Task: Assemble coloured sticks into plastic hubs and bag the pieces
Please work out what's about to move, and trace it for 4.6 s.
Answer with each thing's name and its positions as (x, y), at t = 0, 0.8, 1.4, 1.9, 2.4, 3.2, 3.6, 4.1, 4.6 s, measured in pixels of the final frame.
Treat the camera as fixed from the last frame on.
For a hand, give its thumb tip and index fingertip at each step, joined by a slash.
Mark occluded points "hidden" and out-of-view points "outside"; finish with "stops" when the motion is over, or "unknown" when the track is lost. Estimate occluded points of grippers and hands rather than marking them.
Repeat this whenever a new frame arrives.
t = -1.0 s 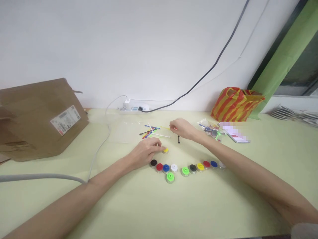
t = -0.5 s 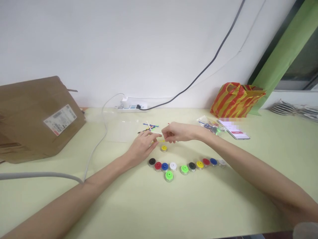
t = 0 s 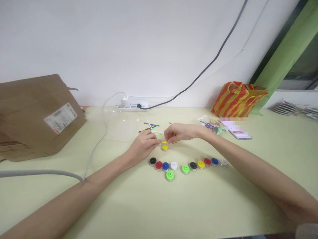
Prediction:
left hand: (159, 143)/(163, 144) (158, 144)/(165, 148) (156, 144)/(160, 148) (155, 146)/(161, 149) (154, 146)/(161, 150) (156, 144)/(163, 146) (156, 144)/(162, 149) (156, 146)/(162, 149) (170, 183)/(170, 167)
right hand: (169, 144)/(170, 144) (170, 147)/(169, 150) (168, 146)/(169, 152) (168, 147)/(170, 152) (169, 148)/(172, 150) (171, 145)/(173, 149) (171, 146)/(170, 148) (170, 146)/(169, 149) (175, 157)/(173, 152)

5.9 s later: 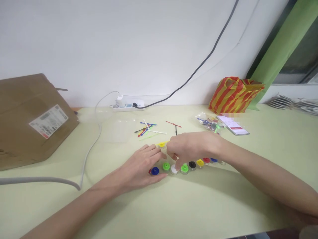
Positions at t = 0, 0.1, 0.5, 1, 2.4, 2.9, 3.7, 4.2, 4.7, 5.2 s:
black plastic hub: (150, 162) (150, 162) (150, 162) (146, 156) (151, 150) stops
black stick: (176, 131) (176, 131) (176, 131) (176, 131) (147, 142) (147, 143) (150, 146) stops
left hand: (166, 176)/(166, 166) (167, 179)/(167, 167) (147, 150)/(148, 154) (147, 156)/(143, 157) (147, 141)/(147, 144) (148, 143)/(145, 150) (150, 145)/(142, 153) (151, 146)/(142, 153) (149, 146)/(143, 152) (150, 144)/(144, 149)
right hand: (175, 172)/(179, 164) (175, 171)/(180, 163) (174, 145)/(167, 144) (172, 130)/(169, 133) (153, 143)/(150, 146) (152, 141)/(157, 144) (155, 146)/(165, 146) (154, 147)/(166, 146) (154, 147)/(163, 149) (153, 145)/(162, 147)

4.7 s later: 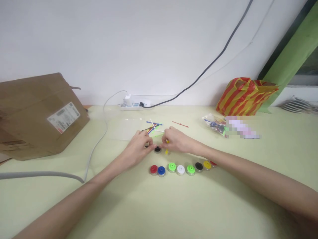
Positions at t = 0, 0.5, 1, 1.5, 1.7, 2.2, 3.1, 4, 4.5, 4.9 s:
black plastic hub: (158, 149) (157, 149) (157, 143) stops
black stick: (158, 145) (157, 144) (157, 139) (157, 142) (157, 142) (164, 142) stops
red plastic hub: (154, 169) (154, 169) (154, 169) (154, 169) (154, 169) (154, 169) (163, 153) stops
red stick: (180, 124) (180, 124) (180, 124) (180, 124) (180, 124) (180, 124) (177, 124) (186, 131) (187, 132) (177, 125)
left hand: (156, 145)/(150, 150) (157, 143)/(151, 148) (156, 139)/(150, 145) (155, 141)/(151, 145) (155, 141)/(151, 146) (155, 141)/(150, 146) (159, 149)/(165, 152) (157, 144)/(167, 141) (155, 143)/(167, 141) (156, 140)/(162, 134)
right hand: (160, 146)/(170, 148) (159, 144)/(169, 147) (159, 140)/(168, 143) (160, 142)/(168, 147) (160, 142)/(166, 145) (154, 168)/(159, 175) (182, 126)/(180, 126) (189, 127)/(185, 127) (191, 128)/(188, 130) (187, 121)/(181, 124)

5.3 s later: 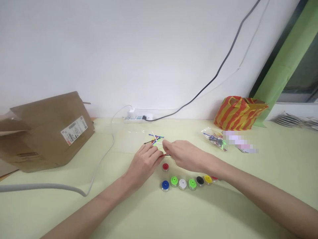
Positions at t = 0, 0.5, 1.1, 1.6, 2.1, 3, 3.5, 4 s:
red stick: (166, 155) (168, 156) (168, 159) (167, 161) (167, 161) stops
left hand: (163, 156)/(161, 159) (164, 157)/(166, 158) (165, 160)/(165, 162) (163, 163)/(169, 162) (163, 164)/(171, 163) (160, 163)/(165, 165) (162, 165)/(166, 166) (161, 166)/(166, 168)
right hand: (175, 154)/(168, 154) (174, 156)/(172, 159) (175, 160)/(174, 163) (175, 162)/(173, 163) (174, 163)/(169, 164) (172, 161)/(168, 163) (174, 163)/(167, 167) (173, 164)/(169, 168)

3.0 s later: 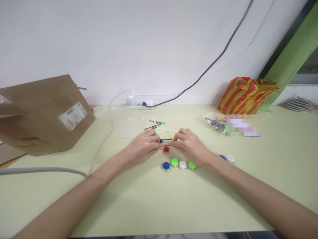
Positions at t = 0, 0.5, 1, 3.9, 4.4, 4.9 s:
red plastic hub: (166, 149) (166, 149) (166, 150) (188, 138) stops
red stick: (166, 145) (166, 147) (166, 147) (191, 136) stops

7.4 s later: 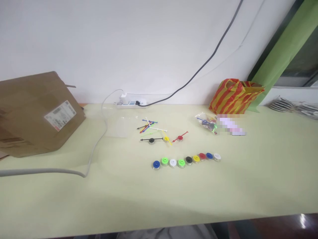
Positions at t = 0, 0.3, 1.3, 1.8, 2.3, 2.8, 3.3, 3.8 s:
blue plastic hub: (156, 164) (156, 164) (156, 164) (153, 157) (155, 154) (158, 156) stops

